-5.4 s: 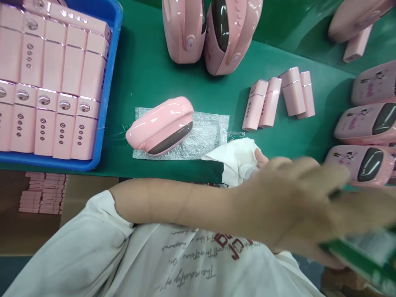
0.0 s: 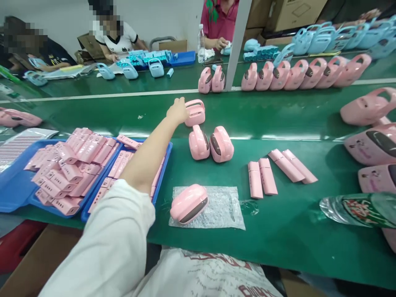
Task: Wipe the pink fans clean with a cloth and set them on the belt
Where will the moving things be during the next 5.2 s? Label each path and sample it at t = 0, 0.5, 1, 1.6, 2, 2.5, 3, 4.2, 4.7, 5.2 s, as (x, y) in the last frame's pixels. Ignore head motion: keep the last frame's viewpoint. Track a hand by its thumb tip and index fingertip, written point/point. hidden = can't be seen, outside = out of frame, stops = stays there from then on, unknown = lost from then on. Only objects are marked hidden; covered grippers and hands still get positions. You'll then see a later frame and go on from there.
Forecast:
white wiping cloth: hidden hidden hidden (235, 187) (197, 202) (199, 191) (204, 189) (210, 197) (216, 198) (218, 194)
pink fan with carry handle: (189, 204) (189, 204) (189, 204) (195, 201) (194, 188) (191, 186) (196, 188) (202, 186) (206, 188) (206, 187)
pink fan with carry handle: (194, 113) (186, 119) (181, 161) stops
left hand: (188, 113)/(186, 103) (180, 113)/(178, 113) (184, 163)/(172, 163) (202, 223)/(184, 193) (202, 208)/(188, 188) (203, 205)/(188, 186) (211, 209)/(192, 184) (215, 211)/(198, 184) (215, 213)/(200, 184) (216, 214)/(201, 183)

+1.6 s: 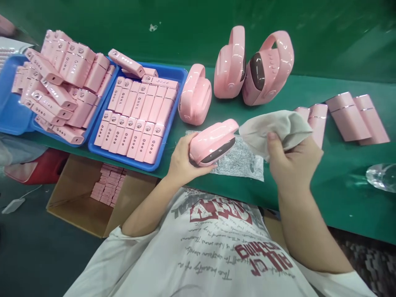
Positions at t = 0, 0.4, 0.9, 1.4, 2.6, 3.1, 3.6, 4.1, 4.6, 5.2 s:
white wiping cloth: (272, 132) (220, 142) (225, 128) (235, 125) (235, 140) (242, 142) (245, 138) (244, 134) (239, 131) (235, 136)
pink fan with carry handle: (212, 144) (214, 127) (211, 124) (217, 128) (227, 126) (230, 130) (231, 128) (228, 126) (225, 123) (229, 120)
left hand: (216, 167)/(200, 133) (221, 152)/(205, 128) (222, 149)/(206, 125) (232, 154)/(211, 124) (238, 157)/(219, 124) (237, 160)/(223, 124) (238, 160)/(224, 123) (233, 155)/(223, 121) (227, 152)/(218, 121) (233, 149)/(222, 120)
right hand: (269, 134)/(270, 130) (221, 162)/(221, 137) (221, 158)/(223, 129) (225, 164)/(230, 125) (231, 170)/(223, 148) (236, 168)/(227, 149) (238, 168)/(231, 148) (240, 162)/(237, 142) (234, 165)/(238, 132) (232, 164)/(235, 131)

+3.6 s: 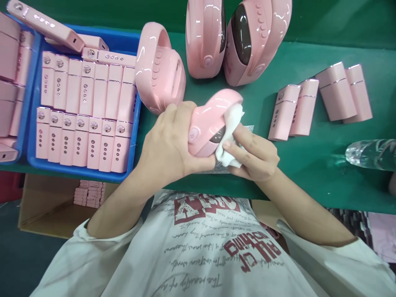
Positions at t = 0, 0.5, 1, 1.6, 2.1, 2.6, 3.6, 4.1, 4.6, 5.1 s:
white wiping cloth: (229, 134) (227, 132) (220, 129) (215, 138) (234, 125) (238, 127) (243, 129) (249, 128) (256, 101) (248, 116)
pink fan with carry handle: (210, 124) (207, 121) (203, 118) (206, 115) (204, 117) (206, 124) (209, 126) (207, 125) (187, 133) (190, 131)
left hand: (223, 162)/(201, 118) (216, 156)/(200, 114) (209, 153)/(193, 116) (215, 149)/(199, 114) (208, 149)/(199, 114) (214, 155)/(202, 116) (215, 154)/(209, 118) (213, 153)/(207, 114) (186, 158)/(175, 114) (201, 171)/(178, 119)
right hand: (223, 171)/(213, 147) (225, 166)/(218, 145) (217, 171)/(218, 134) (214, 172)/(213, 136) (223, 149)/(224, 114) (222, 143)/(218, 109) (225, 146)/(222, 113) (236, 142)/(228, 111) (290, 101)/(266, 84) (230, 178)/(227, 147)

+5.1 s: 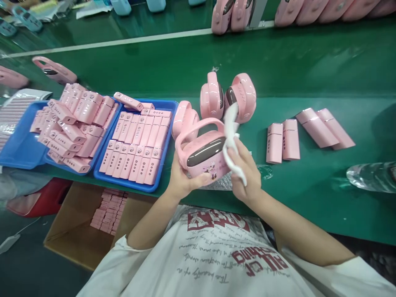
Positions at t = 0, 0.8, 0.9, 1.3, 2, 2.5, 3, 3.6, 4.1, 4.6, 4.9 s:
white wiping cloth: (233, 142) (255, 138) (257, 138) (272, 133) (279, 145) (259, 70) (301, 141) (236, 171) (259, 156) (232, 151) (261, 130)
pink fan with carry handle: (204, 153) (216, 144) (221, 146) (224, 141) (180, 56) (191, 60) (201, 55) stops
pink fan with carry handle: (212, 97) (212, 97) (212, 97) (212, 97) (212, 97) (212, 97) (212, 96) (224, 158) (226, 160) (232, 150) (235, 145)
small pink rectangular stick with buttons: (274, 143) (274, 143) (274, 143) (271, 135) (267, 123) (227, 68) stops
left hand: (211, 175)/(197, 144) (189, 139)/(220, 144) (193, 139)/(225, 147) (197, 136)/(221, 140) (189, 57)/(176, 46) (192, 63)/(181, 54) (218, 88)/(221, 61) (233, 163)/(239, 143) (224, 170)/(226, 147) unknown

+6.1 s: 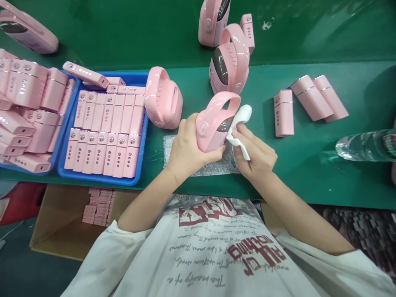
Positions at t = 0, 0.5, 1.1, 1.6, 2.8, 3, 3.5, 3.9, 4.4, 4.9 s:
white wiping cloth: (239, 130) (234, 128) (225, 131) (240, 127) (266, 148) (263, 145) (228, 154) (281, 109) (275, 88) outside
pink fan with carry handle: (217, 122) (220, 124) (217, 123) (221, 125) (205, 140) (208, 131) (234, 115) outside (147, 9) (148, 2)
small pink rectangular stick with buttons: (283, 113) (283, 113) (283, 113) (283, 113) (283, 113) (283, 113) (283, 113) (286, 93) (263, 76) (181, 20)
left hand: (226, 150)/(206, 117) (228, 152)/(208, 118) (230, 152)/(209, 118) (229, 149)/(209, 117) (176, 137)/(197, 124) (180, 127)/(201, 121) (206, 111)/(235, 117) unknown
right hand: (235, 149)/(231, 131) (225, 153)/(218, 134) (223, 157)/(211, 138) (234, 146)/(229, 123) (271, 153)/(252, 145) (264, 152)/(247, 140) (230, 166)/(217, 163) (280, 122)/(279, 113) (275, 78)/(265, 75) outside/(224, 5)

